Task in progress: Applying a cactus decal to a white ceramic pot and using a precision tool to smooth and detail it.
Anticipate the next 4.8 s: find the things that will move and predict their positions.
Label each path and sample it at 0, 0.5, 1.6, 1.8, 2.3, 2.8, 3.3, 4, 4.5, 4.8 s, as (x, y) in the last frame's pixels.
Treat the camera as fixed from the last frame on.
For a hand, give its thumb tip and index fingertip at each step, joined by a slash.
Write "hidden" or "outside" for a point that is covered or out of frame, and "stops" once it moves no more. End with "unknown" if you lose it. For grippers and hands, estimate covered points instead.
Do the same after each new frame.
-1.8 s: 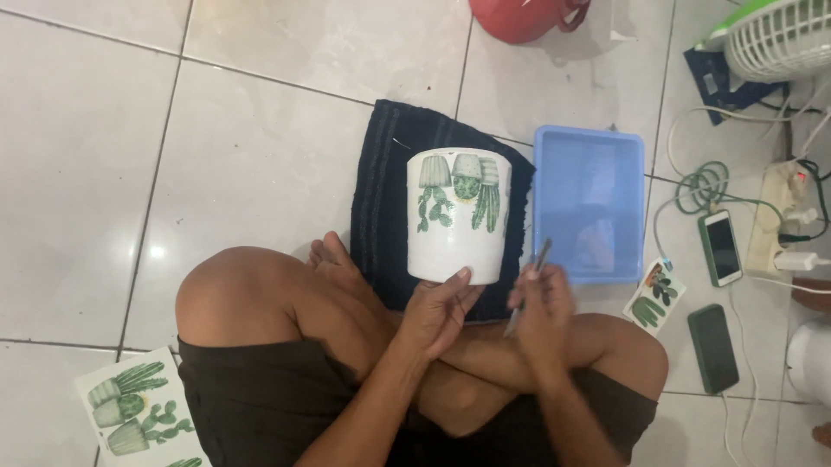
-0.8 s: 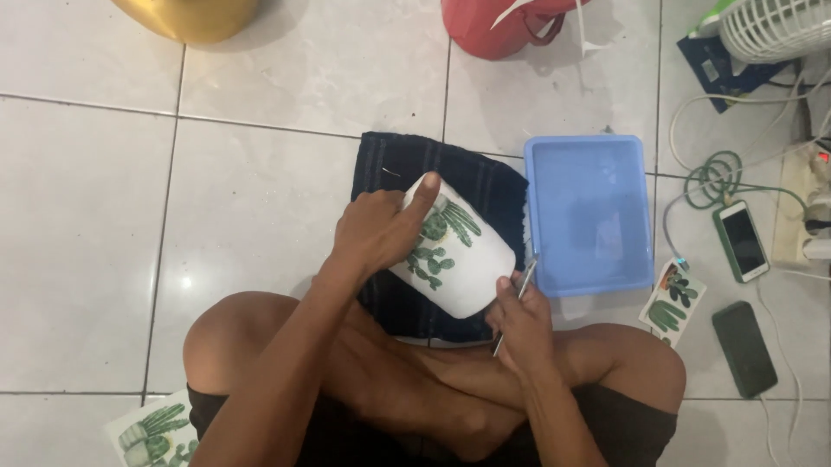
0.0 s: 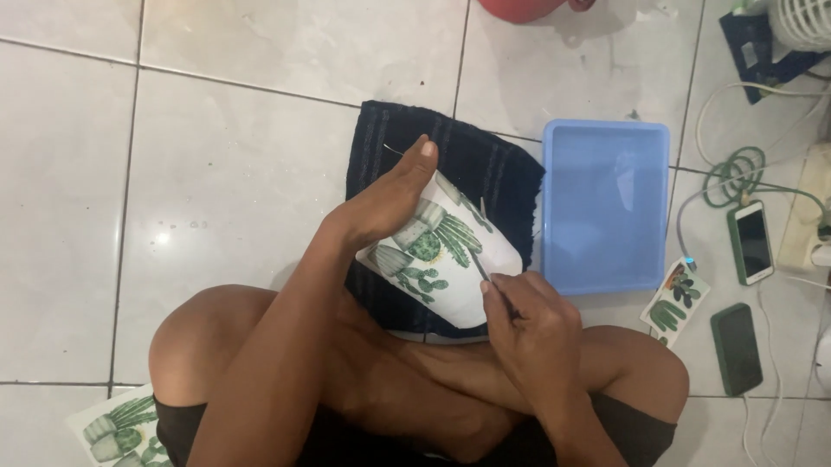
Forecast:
slim metal craft knife: (500, 297) (498, 292) (500, 294) (500, 294) (493, 302) (464, 335) (453, 337) (482, 299) stops
right hand: (491, 286)/(488, 282) (488, 283)/(484, 281) (491, 289)/(494, 310) (491, 288)/(495, 311) (486, 298)/(485, 311) (463, 298)/(462, 321) (457, 297)/(458, 327) (477, 300)/(481, 295) (469, 288)/(470, 283) (468, 287)/(469, 283)

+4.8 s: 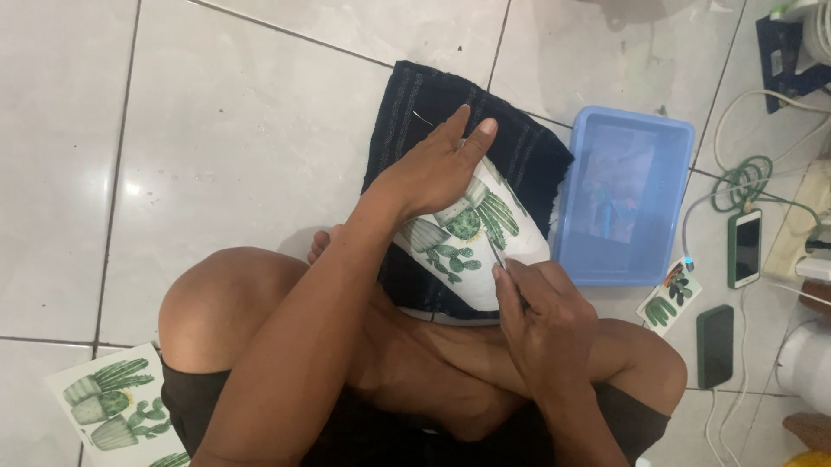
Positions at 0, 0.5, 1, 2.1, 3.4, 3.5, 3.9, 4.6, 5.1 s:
slim metal craft knife: (510, 282) (510, 277) (512, 276) (519, 283) (532, 277) (534, 276) (539, 266) (542, 248) (541, 242)
right hand: (501, 271)/(503, 266) (501, 268)/(503, 267) (503, 269)/(504, 272) (513, 277)/(514, 280) (530, 277)/(531, 276) (531, 275)/(533, 275) (541, 265)/(540, 263) (551, 247)/(548, 241) (574, 224)/(547, 230)

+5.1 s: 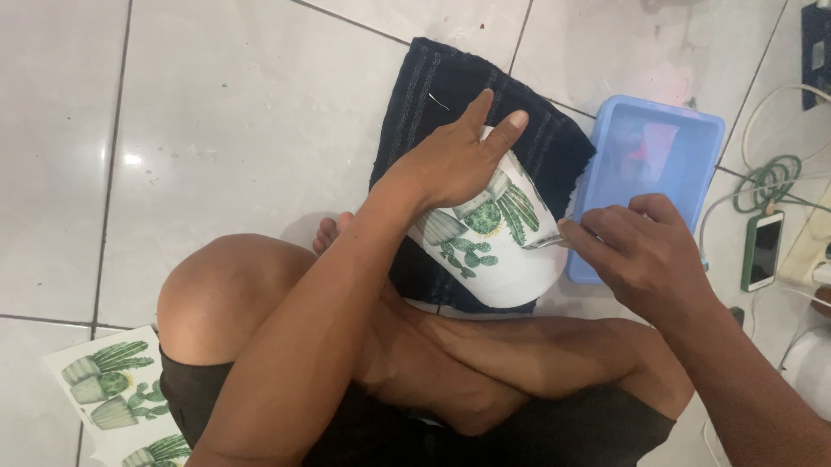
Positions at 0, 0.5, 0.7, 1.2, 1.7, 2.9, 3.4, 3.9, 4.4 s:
white ceramic pot with cactus decals: (491, 226) (490, 225) (491, 228) (495, 247) (476, 244) (480, 252) stops
slim metal craft knife: (562, 237) (572, 237) (641, 268) (517, 311) (561, 226) (510, 278) (509, 281) (501, 293) (482, 319)
left hand: (520, 111)/(485, 90) (523, 111)/(485, 90) (529, 112)/(487, 88) (524, 136)/(513, 198) (425, 195)/(379, 193) (403, 202)/(370, 184) stops
right hand: (599, 220)/(570, 225) (599, 226)/(581, 229) (629, 273)/(616, 282) (545, 291)/(519, 291) (565, 208)/(555, 218) (500, 275)/(500, 284) (499, 274)/(500, 294) (493, 281)/(498, 320) (484, 286)/(482, 323)

